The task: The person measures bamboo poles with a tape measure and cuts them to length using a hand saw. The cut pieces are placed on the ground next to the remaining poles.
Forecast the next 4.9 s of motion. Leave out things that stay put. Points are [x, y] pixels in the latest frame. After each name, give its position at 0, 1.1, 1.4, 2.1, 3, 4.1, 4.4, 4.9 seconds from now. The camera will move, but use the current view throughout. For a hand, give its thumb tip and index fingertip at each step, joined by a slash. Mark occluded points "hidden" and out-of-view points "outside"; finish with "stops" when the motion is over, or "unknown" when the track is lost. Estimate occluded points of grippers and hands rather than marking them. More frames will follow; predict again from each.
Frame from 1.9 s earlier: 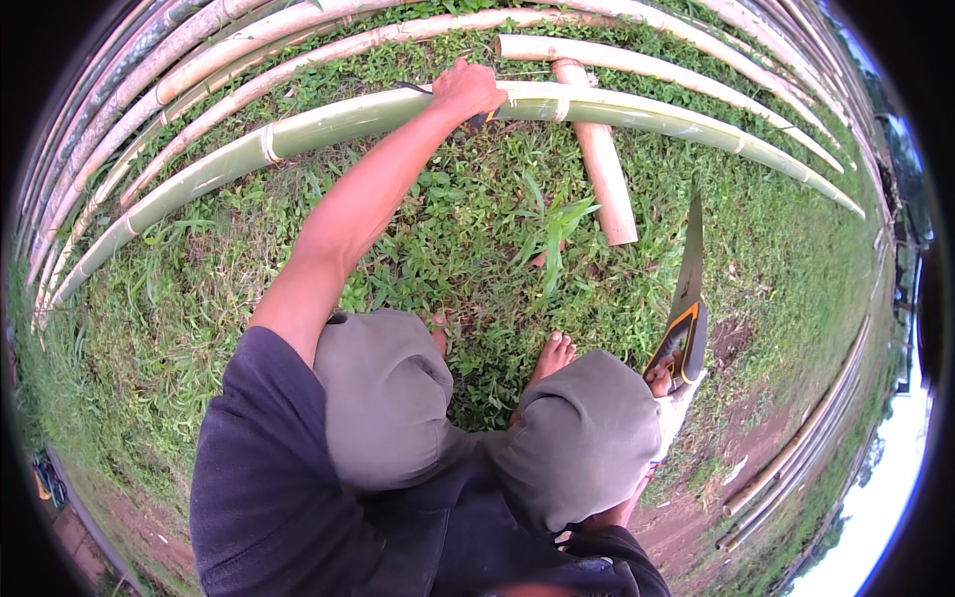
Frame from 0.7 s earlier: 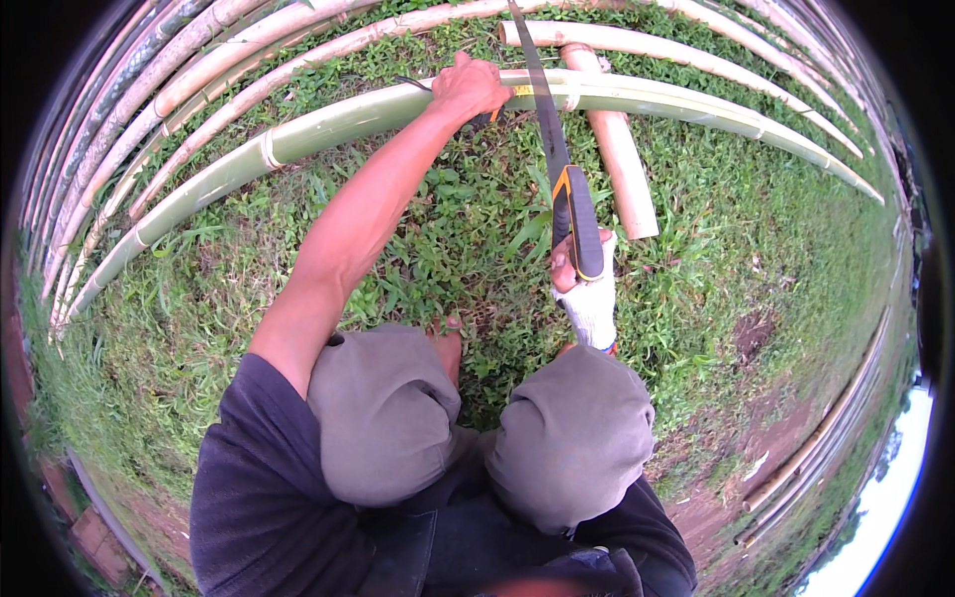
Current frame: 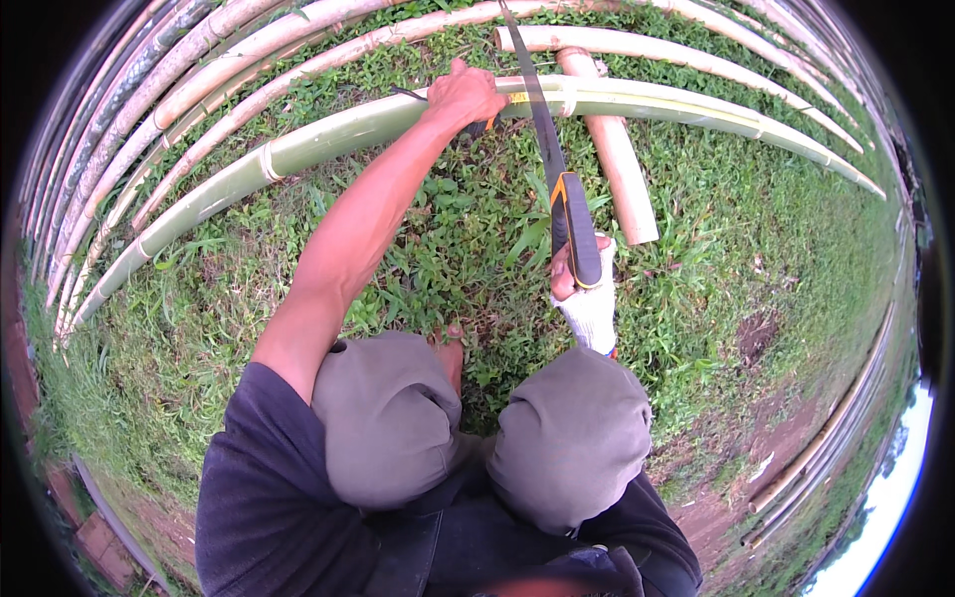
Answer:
hand saw with orange and black handle: [554, 161] [556, 173] [557, 152] [548, 143] [727, 363] [731, 344] [706, 259] [563, 191]
black and orange tape measure: [479, 124] [477, 121] [477, 122] [477, 125] [592, 237] [427, 262] stops
long green bamboo pole: [519, 97] [519, 97] [519, 97] [519, 97] [519, 97] [519, 97] [525, 99] [517, 126]
left hand: [510, 100]/[488, 96] [509, 100]/[490, 94] [512, 100]/[491, 96] [510, 100]/[490, 94] [622, 228]/[609, 195] [486, 138]/[498, 86] [494, 131]/[493, 89] [496, 159]/[493, 118]
right hand: [557, 267]/[575, 231] [566, 269]/[572, 253] [554, 258]/[575, 222] [545, 244]/[569, 211] [538, 350]/[542, 338] [688, 357]/[704, 356] [652, 363]/[691, 343] [555, 302]/[584, 279]

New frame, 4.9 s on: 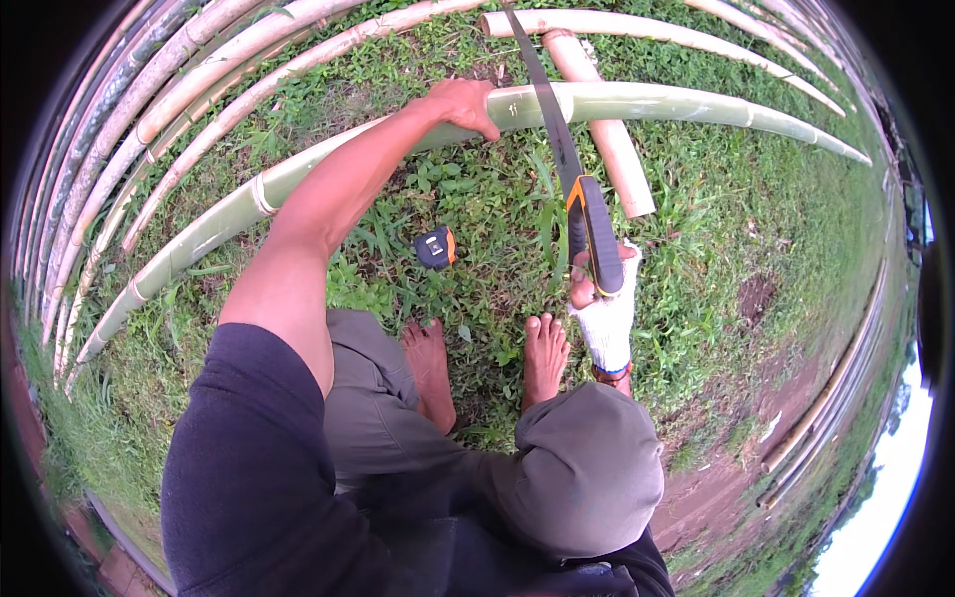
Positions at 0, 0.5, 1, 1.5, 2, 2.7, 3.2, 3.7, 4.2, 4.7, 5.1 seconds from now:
hand saw with orange and black handle: [569, 167] [553, 159] [553, 186] [551, 211] [549, 244] [542, 157] [536, 134] [540, 122] [532, 125] [550, 171] [562, 270]
long green bamboo pole: [515, 107] [511, 107] [511, 108] [517, 107] [506, 104] [512, 108] [515, 108] [514, 113] [503, 108] [504, 102] [495, 105]
left hand: [494, 141]/[486, 102] [495, 143]/[475, 84] [485, 137]/[469, 92] [488, 138]/[476, 96] [487, 130]/[474, 91] [488, 132]/[478, 91] [485, 129]/[473, 84] [513, 199]/[525, 216] [471, 148]/[470, 92] [464, 128]/[455, 80] [455, 138]/[447, 91]
right hand: [570, 275]/[596, 251] [552, 252]/[573, 218] [540, 273]/[571, 224] [543, 279]/[566, 232] [556, 304]/[569, 268] [538, 251]/[563, 204] [530, 217]/[553, 169] [540, 202]/[557, 153] [537, 210]/[558, 163] [551, 257]/[574, 214] [561, 332]/[578, 292]

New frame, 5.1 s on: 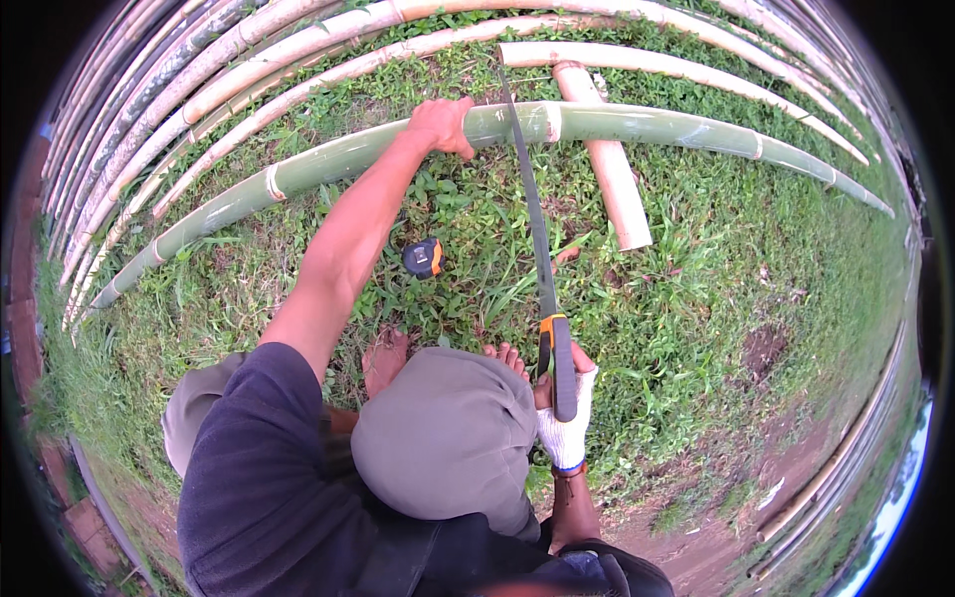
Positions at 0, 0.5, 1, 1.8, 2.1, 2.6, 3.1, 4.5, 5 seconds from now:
hand saw with orange and black handle: [546, 291] [545, 311] [547, 297] [539, 239] [545, 163] [545, 158] [536, 158] [531, 230] [539, 192]
long green bamboo pole: [500, 124] [505, 128] [501, 127] [507, 125] [523, 124] [526, 123] [522, 120] [504, 123] [520, 124]
left hand: [468, 158]/[467, 113] [474, 160]/[470, 115] [472, 157]/[468, 115] [472, 160]/[474, 117] [482, 148]/[484, 104] [484, 148]/[488, 103] [474, 148]/[483, 107] [472, 156]/[474, 112] [477, 152]/[485, 104]
right hand: [536, 355]/[560, 317] [536, 359]/[564, 326] [536, 367]/[565, 330] [526, 318]/[551, 278] [532, 255]/[559, 214] [529, 246]/[553, 207] [516, 249]/[542, 209] [525, 303]/[551, 264] [526, 268]/[551, 230]

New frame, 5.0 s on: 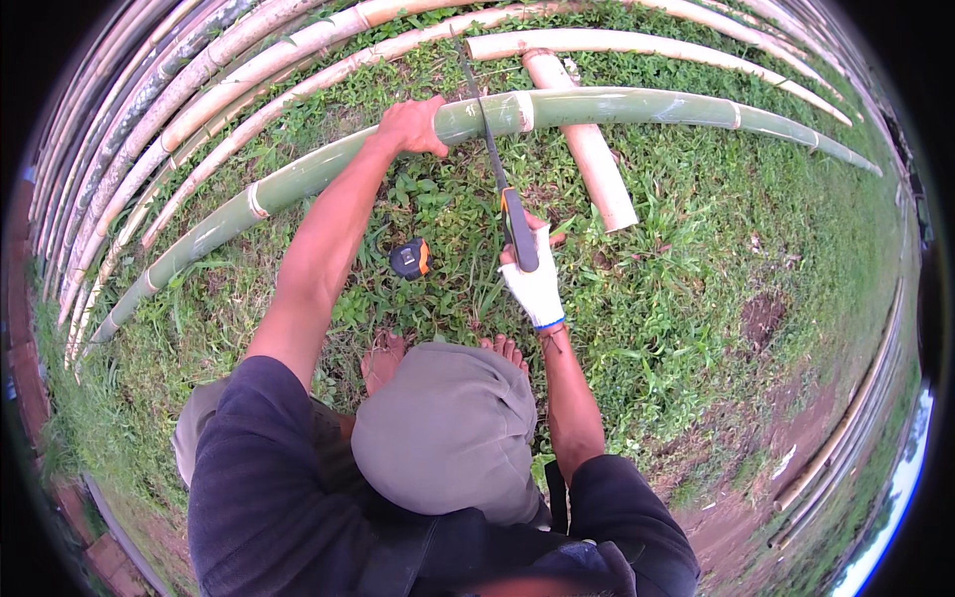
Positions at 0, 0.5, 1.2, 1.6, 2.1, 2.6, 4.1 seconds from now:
hand saw with orange and black handle: [503, 182] [500, 155] [519, 290] [489, 167] [492, 177] [491, 149] [492, 190]
left hand: [439, 153]/[440, 105] [442, 152]/[443, 108] [428, 163]/[428, 118] [434, 161]/[435, 121] [450, 169]/[443, 123] [463, 164]/[455, 128] [454, 157]/[450, 113]
right hand: [502, 258]/[520, 217] [500, 238]/[518, 199] [513, 331]/[530, 288] [490, 240]/[506, 197] [487, 252]/[509, 206] [484, 224]/[505, 174] [493, 261]/[511, 220]

